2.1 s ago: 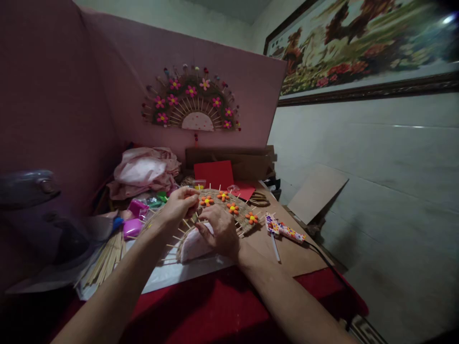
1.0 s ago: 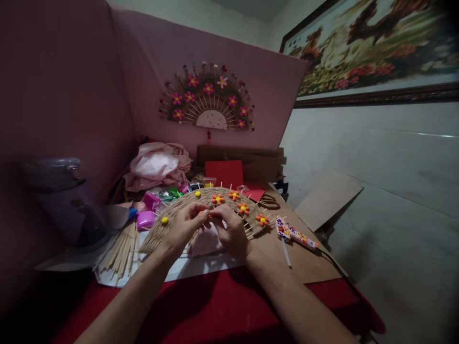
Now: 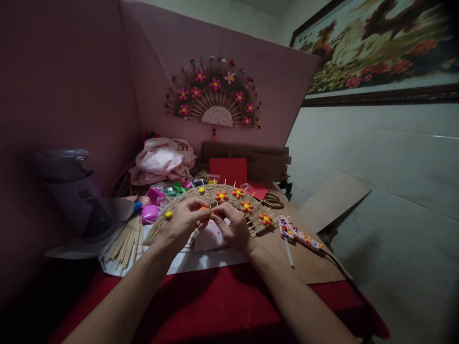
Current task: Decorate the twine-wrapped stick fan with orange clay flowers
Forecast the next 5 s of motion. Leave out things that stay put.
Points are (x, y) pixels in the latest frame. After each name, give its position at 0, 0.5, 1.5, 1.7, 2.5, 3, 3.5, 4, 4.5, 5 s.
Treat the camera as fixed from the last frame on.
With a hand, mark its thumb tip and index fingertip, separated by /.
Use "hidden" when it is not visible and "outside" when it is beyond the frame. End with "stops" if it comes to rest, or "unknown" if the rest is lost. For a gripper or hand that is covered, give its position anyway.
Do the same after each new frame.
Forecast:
orange clay lump: (205, 210) (205, 204) hidden hidden (199, 224) (197, 216) (198, 215) (200, 219) stops
left hand: (214, 211)/(208, 210) (207, 202)/(204, 201) (217, 209)/(211, 218) (216, 205)/(209, 220) (217, 207)/(210, 218) (207, 201)/(203, 209) (207, 202)/(206, 203) (217, 210)/(211, 218) (216, 208)/(208, 219) (214, 205)/(208, 217)
right hand: (211, 216)/(210, 217) (220, 206)/(216, 210) (215, 212)/(213, 209) (214, 213)/(212, 208) (214, 212)/(214, 212) (218, 210)/(220, 213) (216, 209)/(216, 207) (212, 214)/(217, 212) stops

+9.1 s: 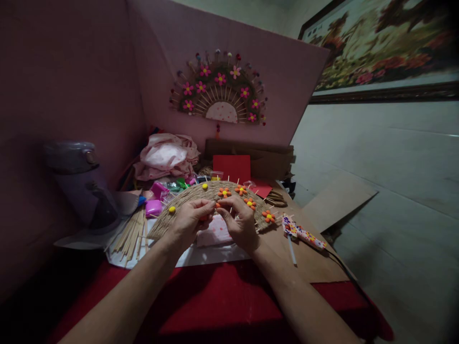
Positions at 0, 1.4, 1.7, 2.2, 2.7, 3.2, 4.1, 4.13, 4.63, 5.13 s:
small orange clay petal: (217, 204) (209, 179) stops
left hand: (220, 204)/(213, 211) (213, 198)/(212, 207) (211, 199)/(211, 210) (198, 189)/(195, 195) (171, 190)/(167, 182) (172, 194)/(172, 191) (174, 195)/(176, 193) stops
right hand: (220, 208)/(218, 207) (211, 180)/(209, 181) (209, 179)/(207, 181) (211, 182)/(208, 184) (210, 182)/(208, 185) (218, 183)/(208, 183) (216, 190)/(210, 185) stops

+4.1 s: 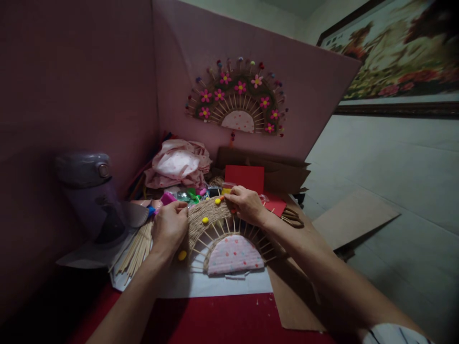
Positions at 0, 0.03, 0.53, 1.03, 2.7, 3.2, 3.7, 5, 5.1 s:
right hand: (230, 205)/(223, 199) (230, 205)/(223, 199) (228, 205)/(222, 199) (228, 205)/(221, 199) (221, 199)/(220, 197) (227, 200)/(223, 198) (228, 201)/(224, 200) (223, 199)/(221, 196) (222, 200)/(221, 196)

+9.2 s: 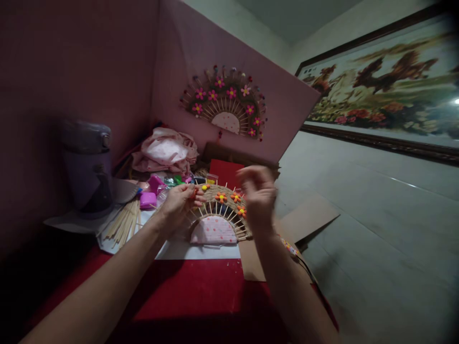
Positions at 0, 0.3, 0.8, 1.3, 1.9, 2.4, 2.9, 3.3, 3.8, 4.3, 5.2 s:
orange clay lump: (195, 192) (204, 197) (211, 205) (211, 205) (209, 207) (203, 199) hidden hidden hidden hidden hidden
left hand: (200, 188)/(200, 187) (207, 193)/(207, 188) (214, 202)/(208, 201) (215, 204)/(209, 204) (213, 207)/(207, 205) (206, 198)/(208, 195) (215, 203)/(214, 206) (216, 200)/(208, 209) stops

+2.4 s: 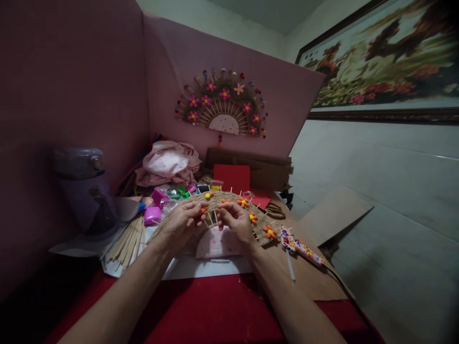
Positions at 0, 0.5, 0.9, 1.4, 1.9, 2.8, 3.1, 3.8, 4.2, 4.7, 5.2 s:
orange clay lump: (203, 210) hidden hidden hidden hidden hidden hidden (206, 225) stops
small orange clay petal: (219, 206) (214, 213) stops
left hand: (206, 209)/(208, 205) (216, 213)/(216, 216) (215, 210)/(208, 220) (215, 209)/(208, 222) (215, 210)/(207, 224) (213, 210)/(208, 222) (215, 212)/(208, 222) (214, 210)/(210, 220) (215, 211)/(209, 221) stops
right hand: (221, 209)/(220, 209) (215, 214)/(217, 213) (215, 215)/(215, 212) (214, 216)/(214, 217) (213, 218)/(215, 219) (216, 215)/(217, 216) (216, 215)/(216, 215) (216, 216)/(215, 217) (215, 216)/(215, 218) (215, 216)/(215, 218) (216, 216)/(216, 214)

